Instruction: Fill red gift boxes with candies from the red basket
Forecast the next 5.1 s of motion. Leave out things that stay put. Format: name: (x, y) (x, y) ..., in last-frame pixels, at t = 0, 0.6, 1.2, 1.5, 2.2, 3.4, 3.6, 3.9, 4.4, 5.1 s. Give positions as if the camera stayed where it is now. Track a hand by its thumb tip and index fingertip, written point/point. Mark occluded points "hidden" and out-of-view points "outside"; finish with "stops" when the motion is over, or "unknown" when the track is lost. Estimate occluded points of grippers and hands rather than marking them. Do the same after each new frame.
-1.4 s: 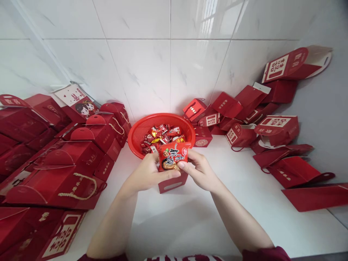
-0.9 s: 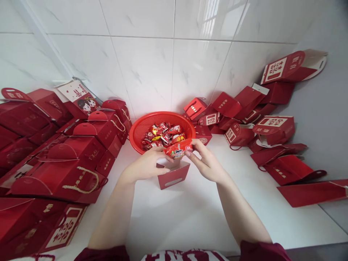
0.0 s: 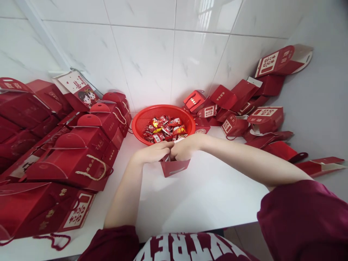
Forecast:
red gift box with white lining: (175, 165) (177, 166) (178, 162) (178, 163) (178, 155) stops
pink and white candy with gold ends: hidden hidden hidden hidden hidden (177, 127) (184, 125) (187, 125) (181, 125) (179, 129)
left hand: (169, 153)/(178, 154) (171, 153)/(183, 150) (171, 151)/(182, 151) (169, 154)/(182, 154) (156, 132)/(155, 132) (156, 132)/(155, 133) (157, 130)/(156, 130) (177, 130)/(175, 132) (177, 128)/(178, 134) (178, 130)/(177, 139)
right hand: (181, 158)/(180, 165) (166, 161)/(168, 160) (177, 144)/(176, 149) (197, 129)/(193, 130) (177, 127)/(175, 129) (172, 129)/(170, 121) (177, 127)/(179, 126) (183, 130)/(190, 132) (181, 125)/(179, 138) (177, 130)/(179, 144)

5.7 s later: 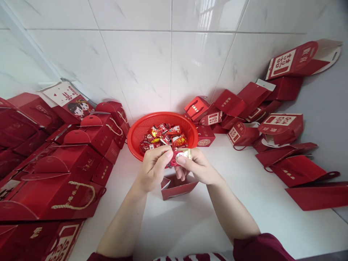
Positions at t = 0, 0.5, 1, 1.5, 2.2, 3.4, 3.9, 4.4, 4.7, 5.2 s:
red gift box with white lining: (178, 186) (178, 186) (178, 186) (178, 186) (175, 188) (173, 180) stops
pink and white candy with gold ends: (179, 157) (177, 156) (178, 156) (182, 170) (183, 184) hidden hidden hidden hidden hidden
left hand: (173, 151)/(173, 169) (177, 158)/(178, 167) (178, 159)/(176, 168) (166, 156)/(166, 160) (175, 194)/(178, 170) (155, 141)/(153, 141) (153, 142)/(153, 142) (153, 143)/(154, 142) (153, 143)/(154, 142) (161, 143)/(158, 145)
right hand: (177, 157)/(178, 173) (178, 152)/(182, 165) (178, 152)/(180, 164) (187, 169)/(187, 170) (187, 182)/(187, 188) (172, 144)/(172, 139) (170, 153)/(173, 153) (175, 162)/(172, 159) (170, 156)/(163, 152) (162, 141)/(160, 135)

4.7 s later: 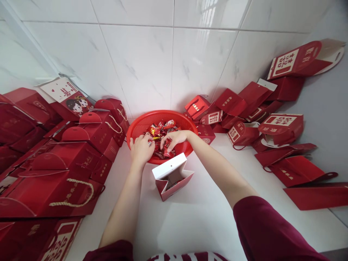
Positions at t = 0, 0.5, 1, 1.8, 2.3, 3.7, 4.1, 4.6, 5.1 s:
red gift box with white lining: (172, 179) (172, 179) (172, 179) (172, 179) (172, 179) (175, 182) (173, 182) (175, 186) (176, 182)
small red wrapped candy: hidden (159, 137) (160, 139) (183, 155) (177, 170) hidden hidden hidden hidden
left hand: (153, 141)/(153, 141) (160, 141)/(158, 143) (153, 139)/(154, 140) (157, 140)/(154, 145) (158, 141)/(155, 146) (157, 141)/(155, 146) (158, 141)/(155, 146) (160, 140)/(157, 143) (173, 188)/(176, 162)
right hand: (170, 154)/(162, 151) (162, 140)/(160, 134) (163, 140)/(157, 135) (180, 156)/(172, 147) (183, 168)/(177, 168) (195, 180)/(191, 172) (192, 182)/(191, 180) (194, 193)/(184, 181) (191, 184)/(181, 162)

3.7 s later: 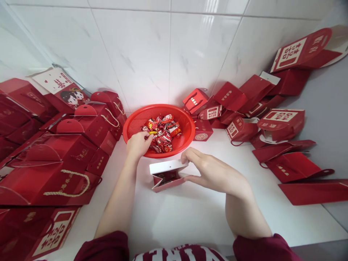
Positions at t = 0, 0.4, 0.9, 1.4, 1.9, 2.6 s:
left hand: (153, 135)/(150, 140) (153, 136)/(150, 140) (155, 134)/(153, 138) (165, 181)/(169, 157) (163, 173)/(167, 173) (167, 172)/(161, 180)
right hand: (187, 175)/(184, 166) (184, 176)/(183, 174) (186, 187)/(176, 175) (183, 178)/(174, 157) (185, 169)/(177, 175) (181, 170)/(184, 179)

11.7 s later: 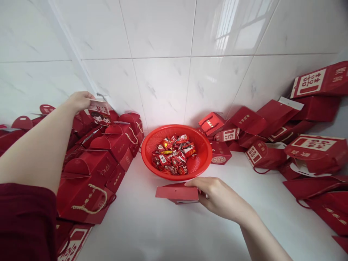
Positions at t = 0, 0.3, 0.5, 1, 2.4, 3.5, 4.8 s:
red gift box with white lining: (179, 194) (179, 191) (182, 190) (187, 198) (94, 120) (99, 122) (99, 122)
tall red gift box: (342, 245) (342, 245) (342, 245) (342, 245) (342, 245) (342, 245) (194, 201)
left hand: (103, 102)/(96, 102) (103, 103)/(94, 90) (112, 97)/(108, 91) (180, 194)/(180, 193) (88, 105)/(86, 105) (204, 220)/(215, 219) (190, 197)/(201, 200)
right hand: (202, 193)/(187, 193) (202, 190)/(187, 190) (200, 188)/(190, 187) (199, 193)/(193, 196) (202, 180)/(198, 184) outside (213, 193)/(204, 196)

